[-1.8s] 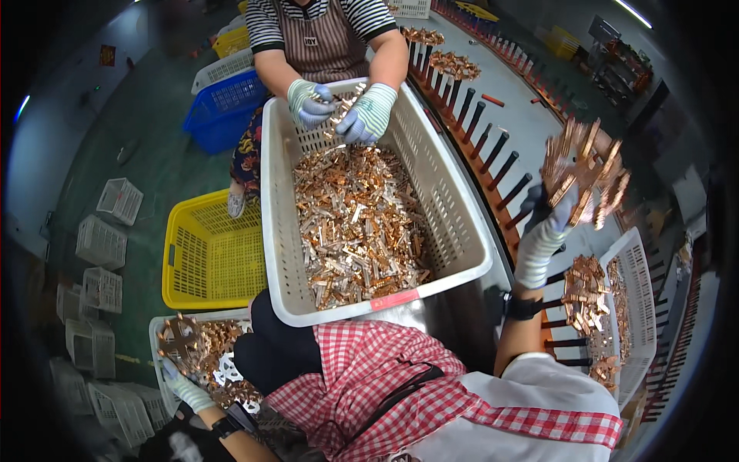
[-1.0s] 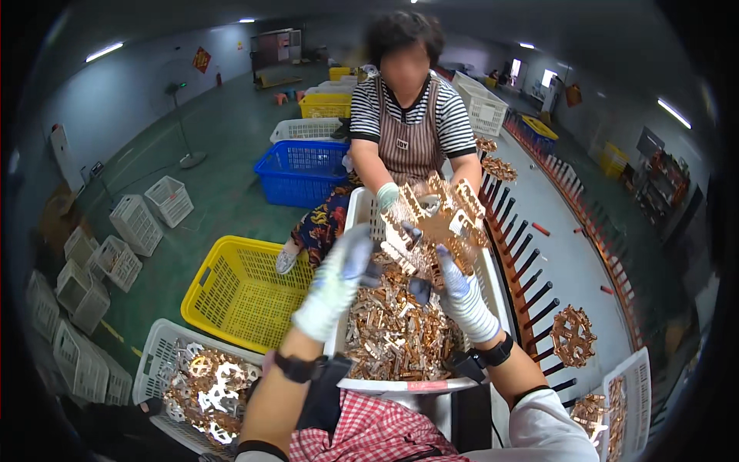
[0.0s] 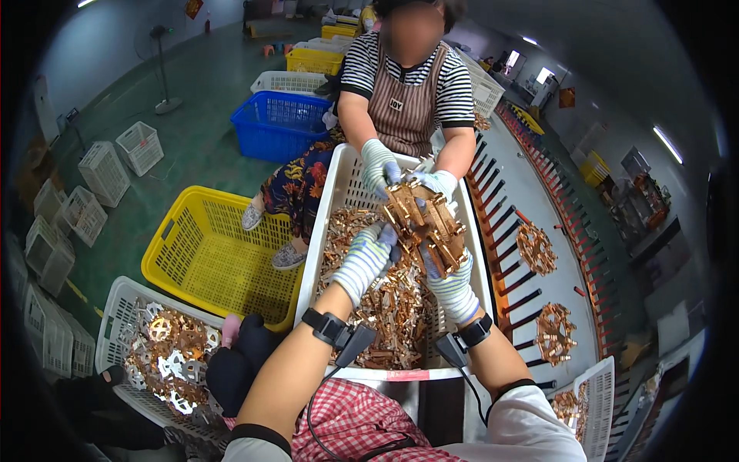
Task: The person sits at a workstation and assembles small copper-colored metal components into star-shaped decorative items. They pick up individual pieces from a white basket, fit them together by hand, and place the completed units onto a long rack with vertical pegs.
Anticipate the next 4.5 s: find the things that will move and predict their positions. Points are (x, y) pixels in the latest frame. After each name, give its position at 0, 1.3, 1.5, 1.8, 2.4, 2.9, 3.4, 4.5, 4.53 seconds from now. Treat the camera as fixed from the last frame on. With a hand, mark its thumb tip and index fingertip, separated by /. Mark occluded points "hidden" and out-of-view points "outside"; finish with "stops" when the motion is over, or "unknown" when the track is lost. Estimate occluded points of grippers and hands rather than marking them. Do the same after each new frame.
copper star-shaped disc: (423, 224) (425, 224) (424, 224) (435, 213) (424, 230) (430, 226) (420, 232) (415, 197) (413, 192)
left hand: (392, 224)/(394, 235) (388, 214)/(387, 223) (388, 214)/(383, 222) (391, 213)/(387, 222) (388, 207)/(380, 211) (390, 211)/(382, 212) (381, 198)/(383, 208) (385, 204)/(389, 212) (379, 199)/(386, 211)
right hand: (422, 250)/(429, 226) (424, 248)/(435, 230) (424, 247)/(435, 228) (440, 237)/(448, 219) (429, 253)/(433, 231) (436, 249)/(438, 231) (428, 253)/(429, 232) (481, 223)/(448, 206) (485, 224)/(448, 199)

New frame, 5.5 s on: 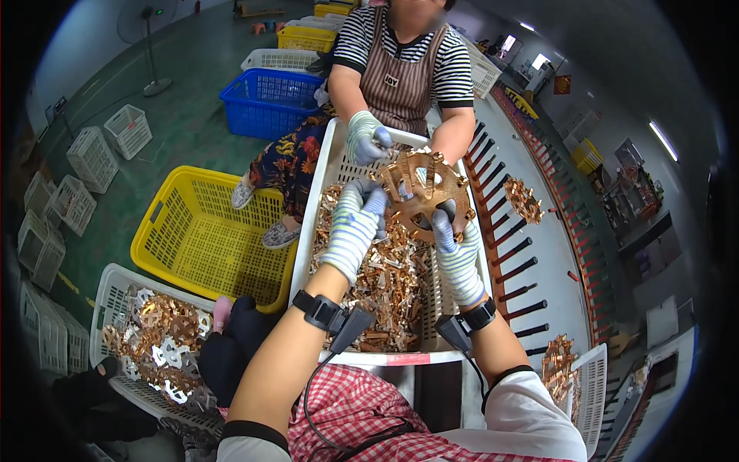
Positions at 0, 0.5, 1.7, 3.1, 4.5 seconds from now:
copper star-shaped disc: (427, 196) (440, 189) (453, 190) (422, 215) (168, 236)
copper star-shaped disc: hidden hidden hidden (555, 366) (570, 227)
left hand: (384, 189)/(380, 191) (402, 203)/(400, 222) (379, 181)/(384, 196) (400, 196)/(385, 200) (138, 263)/(150, 252)
right hand: (439, 215)/(439, 209) (441, 216)/(448, 198) (458, 208)/(456, 200) (425, 234)/(423, 211) (558, 243)/(556, 238)

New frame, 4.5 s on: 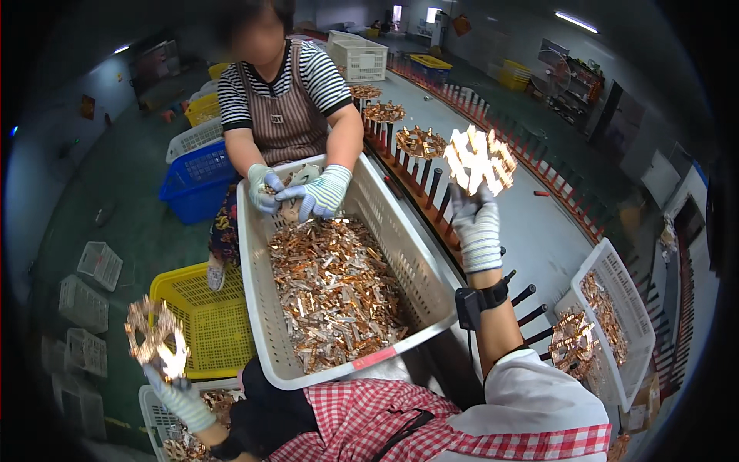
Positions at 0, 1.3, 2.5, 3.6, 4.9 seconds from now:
copper star-shaped disc: (479, 162) (322, 215) (322, 215) (294, 236) (301, 216)
left hand: (144, 365)/(151, 355) (312, 227)/(325, 237) (271, 224)/(286, 232) (265, 222)/(278, 228) (309, 221)/(307, 221)
right hand: (482, 180)/(479, 176) (342, 225)/(335, 194) (358, 225)/(351, 209) (340, 247)/(331, 222) (333, 222)/(333, 197)

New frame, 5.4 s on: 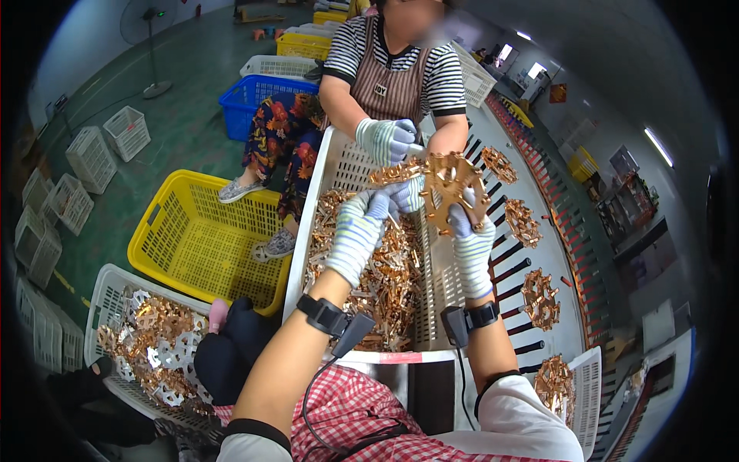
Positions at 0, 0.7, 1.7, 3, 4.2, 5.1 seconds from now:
copper star-shaped disc: (453, 192) (435, 209) (418, 218) (331, 200) hidden hidden
copper star-shaped disc: hidden hidden (554, 405) (554, 405) (514, 204) (434, 221)
left hand: (387, 192)/(393, 207) (404, 199)/(399, 202) (389, 193)/(392, 209) (287, 225)/(279, 193) (429, 208)/(415, 186) (401, 220)/(399, 232)
right hand: (455, 209)/(460, 192) (438, 220)/(439, 209) (422, 226)/(419, 221) (550, 269)/(523, 241) (472, 221)/(478, 196) (423, 240)/(436, 212)

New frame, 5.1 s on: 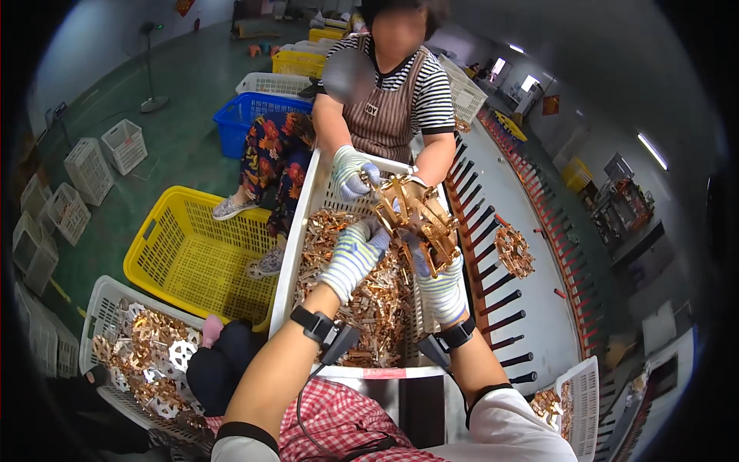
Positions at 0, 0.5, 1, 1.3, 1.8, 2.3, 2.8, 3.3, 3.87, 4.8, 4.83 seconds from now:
copper star-shaped disc: (416, 221) (459, 211) (408, 225) (444, 210) (406, 231) (389, 231) (444, 217) (396, 223) (403, 210) (399, 224) (400, 224)
left hand: (387, 227)/(385, 240) (379, 222)/(380, 226) (374, 220)/(379, 226) (380, 216)/(383, 225) (373, 216)/(370, 217) (360, 196)/(364, 206) (386, 258)/(370, 244) (369, 203)/(374, 208) (388, 217)/(388, 209) (378, 222)/(374, 226) (378, 222)/(374, 225)
right hand: (409, 247)/(421, 219) (451, 229)/(455, 218) (412, 250)/(417, 229) (440, 231)/(445, 217) (413, 255)/(415, 233) (406, 255)/(406, 238) (450, 233)/(448, 226) (469, 227)/(432, 213) (444, 239)/(433, 214) (412, 247)/(421, 221) (411, 248)/(421, 222)

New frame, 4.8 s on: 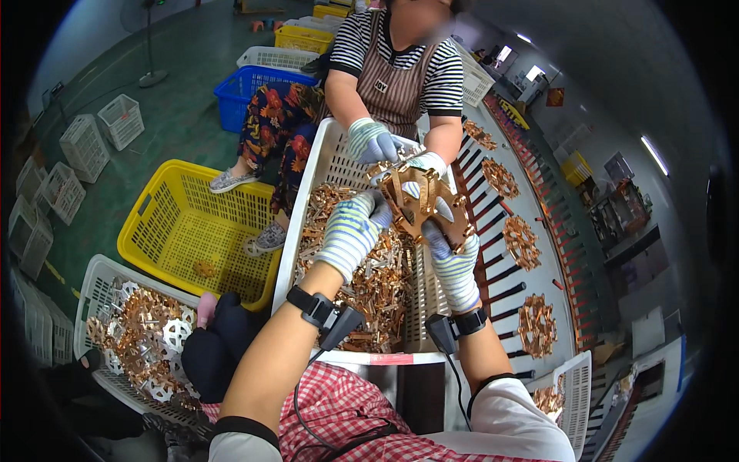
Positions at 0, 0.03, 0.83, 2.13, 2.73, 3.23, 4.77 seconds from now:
copper star-shaped disc: (425, 207) (426, 207) (422, 211) (422, 212) (412, 225) (427, 236) (425, 197)
left hand: (391, 202)/(387, 205) (392, 201)/(387, 205) (386, 195)/(381, 194) (395, 187)/(396, 201) (378, 196)/(379, 206) (402, 216)/(399, 224) (394, 179)/(380, 163)
right hand: (428, 230)/(438, 204) (427, 231)/(438, 205) (426, 234)/(429, 214) (428, 227)/(428, 224) (418, 238)/(421, 213) (460, 242)/(442, 233) (472, 227)/(449, 207)

